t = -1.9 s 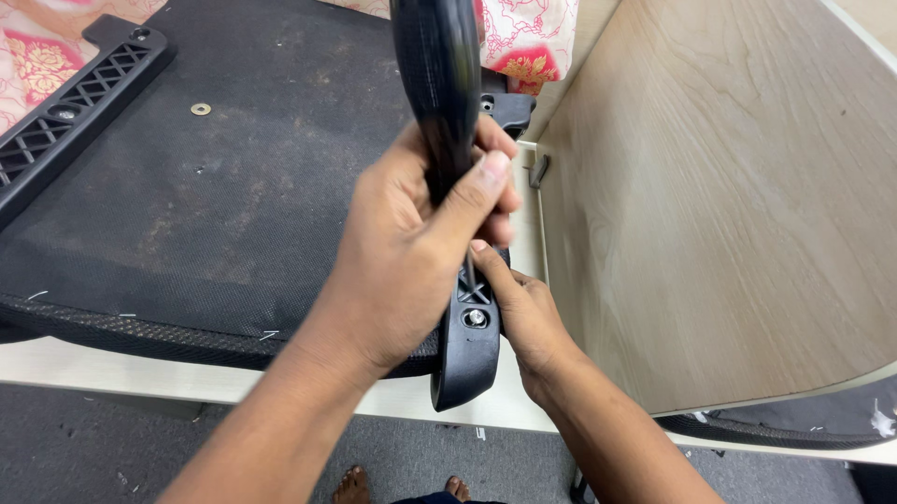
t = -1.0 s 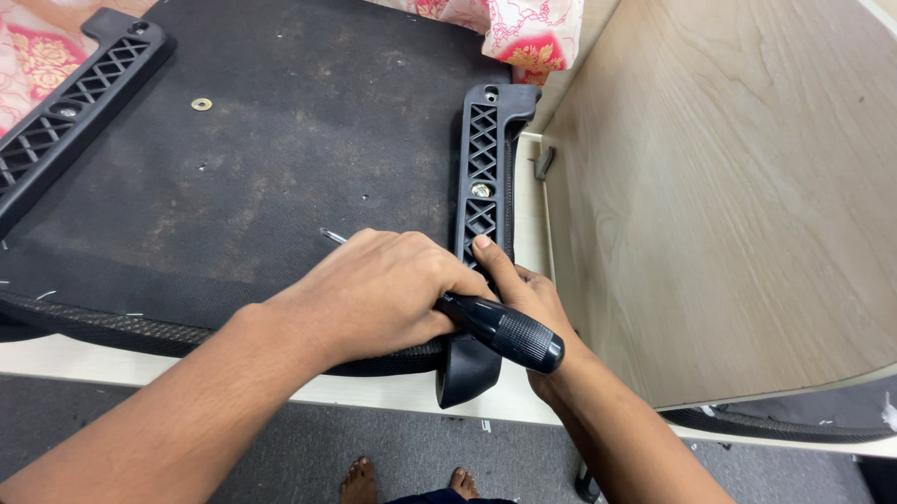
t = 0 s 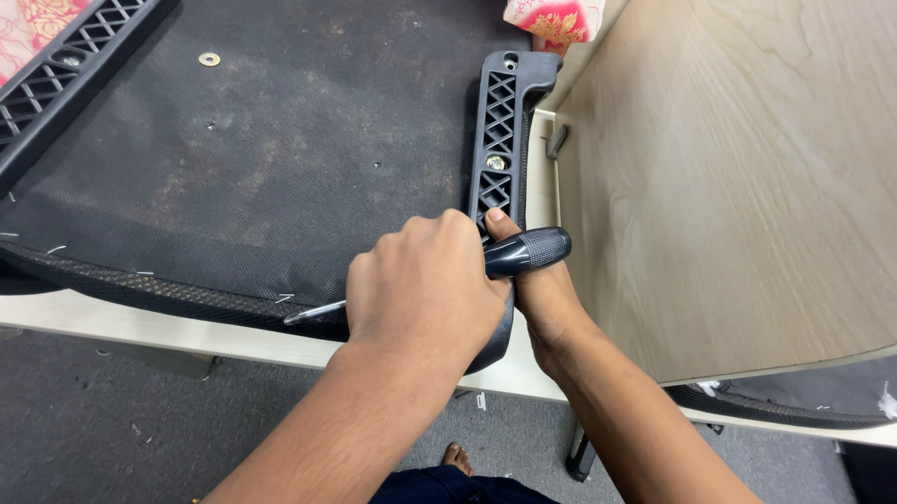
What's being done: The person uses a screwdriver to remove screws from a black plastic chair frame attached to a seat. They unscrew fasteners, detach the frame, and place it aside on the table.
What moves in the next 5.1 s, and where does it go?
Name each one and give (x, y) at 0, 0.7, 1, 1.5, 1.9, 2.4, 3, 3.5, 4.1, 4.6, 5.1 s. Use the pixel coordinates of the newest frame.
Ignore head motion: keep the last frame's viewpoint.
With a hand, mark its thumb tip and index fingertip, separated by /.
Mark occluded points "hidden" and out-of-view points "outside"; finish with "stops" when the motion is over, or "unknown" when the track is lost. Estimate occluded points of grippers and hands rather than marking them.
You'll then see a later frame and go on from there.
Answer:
black-handled screwdriver: (474, 263) (474, 279) (472, 283) (476, 285) (468, 287) (472, 284) (473, 289) (466, 288) (453, 289) (457, 291) (451, 285)
left hand: (492, 280)/(462, 292) (486, 302)/(458, 303) (490, 304)/(457, 300) (499, 304)/(463, 311) (489, 300)/(478, 285) (497, 297)/(469, 306) (500, 285)/(496, 284) (493, 295)/(501, 276) (471, 305)/(480, 298) (471, 308)/(480, 300) (486, 290)/(486, 275)
right hand: (495, 215)/(475, 257) (491, 212)/(473, 267) (493, 214)/(470, 267) (494, 214)/(471, 273) (501, 213)/(469, 260) (502, 215)/(479, 264) (504, 211)/(481, 267) (503, 214)/(477, 267) (498, 212)/(501, 261) (499, 211)/(483, 272) (497, 214)/(474, 278)

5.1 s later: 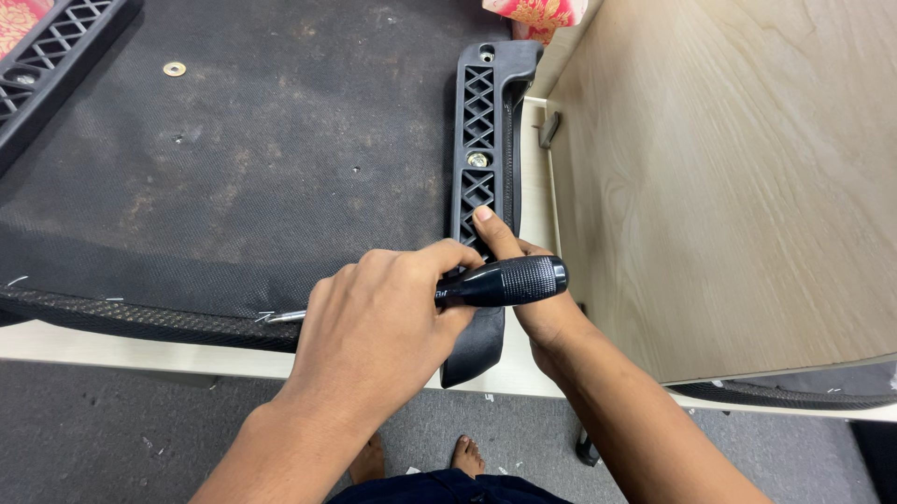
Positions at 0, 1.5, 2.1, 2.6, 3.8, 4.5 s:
left hand: (474, 298)/(474, 281) (479, 299)/(480, 300) (484, 304)/(470, 311) (488, 299)/(479, 284) (486, 302)/(472, 264) (500, 306)/(464, 288)
right hand: (485, 216)/(466, 279) (483, 215)/(475, 272) (480, 218)/(494, 260) (482, 216)/(472, 266) (489, 208)/(476, 261) (482, 214)/(477, 279)

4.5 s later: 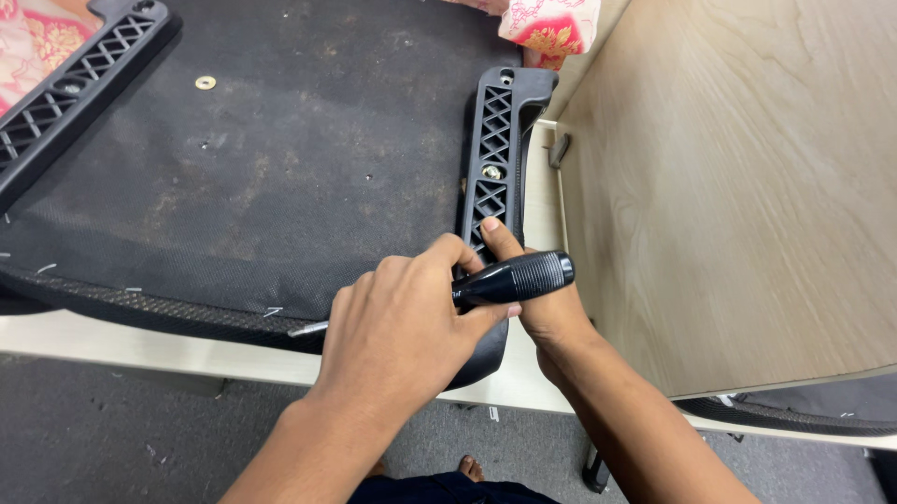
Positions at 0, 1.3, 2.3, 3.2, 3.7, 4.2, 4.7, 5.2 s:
black-handled screwdriver: (455, 294) (454, 296) (449, 306) (447, 299) (446, 302) (446, 298) (440, 301) (439, 301)
left hand: (507, 311)/(472, 294) (497, 300)/(476, 301) (486, 319)/(474, 302) (489, 307)/(470, 291) (492, 306)/(471, 296) (490, 307)/(473, 292) (470, 315)/(460, 322) (466, 320)/(474, 313)

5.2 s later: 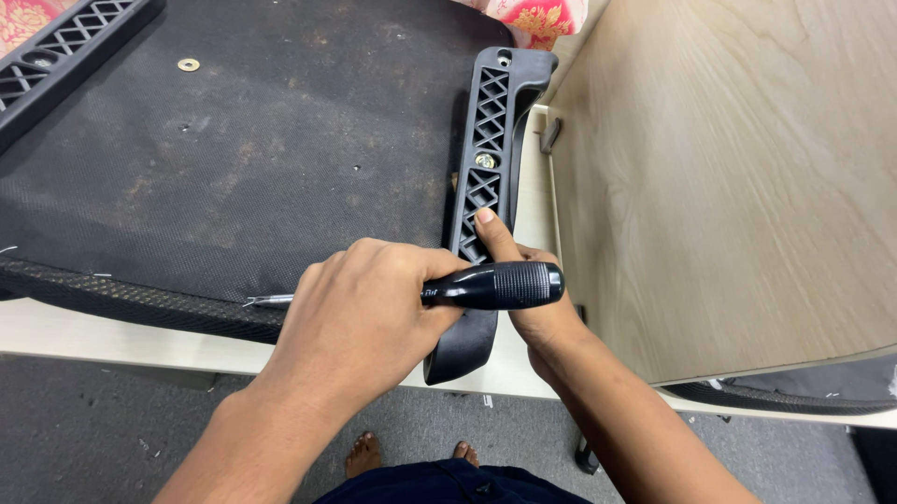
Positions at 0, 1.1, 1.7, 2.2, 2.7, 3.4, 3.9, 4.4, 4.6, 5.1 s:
black-handled screwdriver: (426, 293) (440, 288) (431, 272) (424, 254) (416, 226) (431, 247) (424, 254) (409, 265) (400, 262) (395, 260)
black plastic armrest frame: (481, 192) (478, 193) (479, 198) (481, 202) (484, 199) (493, 205) (490, 208) (475, 215) (470, 213) (455, 219)
left hand: (453, 311)/(462, 304) (482, 304)/(457, 296) (472, 286)/(439, 322) (460, 255)/(431, 306) (444, 238)/(424, 261) (487, 243)/(482, 274) (474, 246)/(474, 279) (460, 253)/(453, 298) (451, 248)/(443, 295) (437, 246)/(427, 291)
right hand: (486, 215)/(466, 281) (481, 217)/(466, 285) (481, 224)/(463, 267) (484, 225)/(467, 278) (490, 222)/(468, 280) (486, 260)/(486, 277) (475, 263)/(476, 279) (476, 261)/(506, 246) (486, 264)/(475, 297) (486, 296)/(459, 320)

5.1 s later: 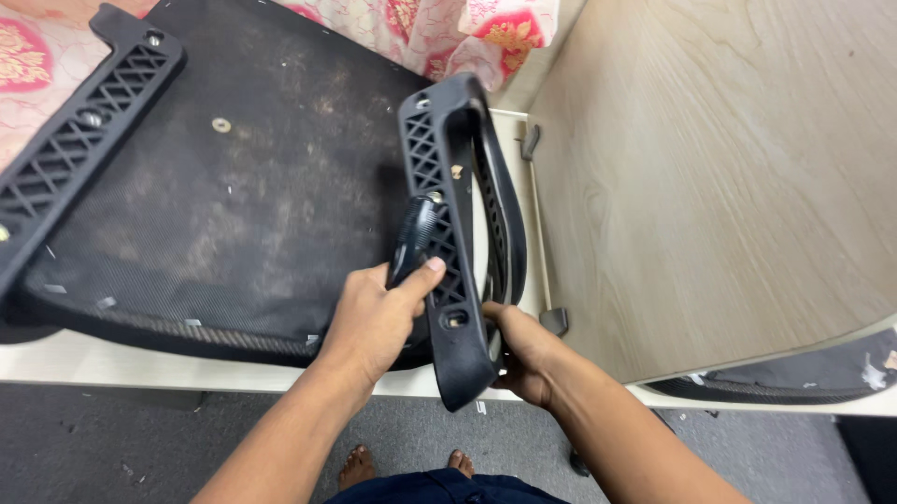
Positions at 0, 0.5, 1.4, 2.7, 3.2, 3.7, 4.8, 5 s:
black-handled screwdriver: (398, 277) (468, 251) (508, 254) (605, 253) (578, 264) (564, 271) (220, 264) (161, 253)
black plastic armrest frame: (448, 232) (517, 210) (550, 209) (597, 201) (583, 181) (584, 185) (465, 158) (465, 158)
silver screw: hidden hidden hidden (657, 262) (636, 268) (620, 284) hidden hidden
left hand: (438, 261)/(431, 305) (514, 238)/(494, 283) (561, 246)/(543, 282) (659, 250)/(621, 262) (625, 248)/(598, 258) (612, 258)/(590, 262) (251, 268)/(270, 287) (189, 249)/(214, 287)
right hand: (480, 303)/(455, 328) (507, 289)/(480, 311) (509, 294)/(492, 308) (551, 300)/(527, 311) (502, 323)/(488, 326) (473, 359)/(455, 355) (208, 176)/(208, 227) (150, 168)/(154, 220)

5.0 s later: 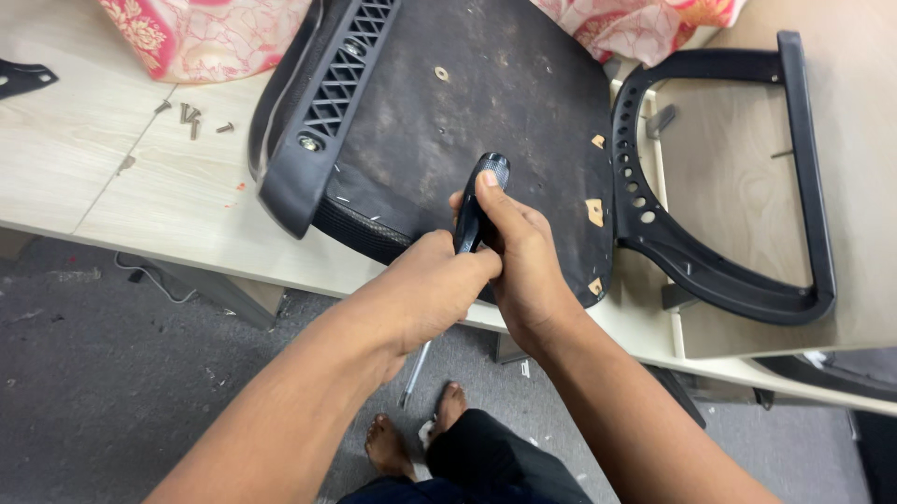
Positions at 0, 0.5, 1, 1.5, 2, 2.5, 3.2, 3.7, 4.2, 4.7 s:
black-handled screwdriver: (461, 252) (452, 241) (438, 221) (418, 161) (427, 134) (446, 144) (437, 149) (455, 132) (497, 68) outside
silver screw: hidden hidden hidden hidden hidden hidden (260, 128) (253, 107) stops
left hand: (498, 262)/(489, 296) (375, 173)/(391, 202) (321, 103)/(333, 107) (267, 154)/(254, 163) (289, 146)/(280, 154) (275, 154)/(269, 161) (264, 147)/(253, 131) (396, 45)/(415, 102) (438, 75)/(429, 107) (439, 63)/(426, 86)
right hand: (489, 174)/(453, 214) (445, 149)/(436, 140) (424, 134)/(423, 124) (425, 70)/(424, 70) (437, 50)/(446, 45) (461, 61)/(471, 56) (457, 64)/(471, 58) (481, 63)/(504, 37) (538, 17)/outside outside

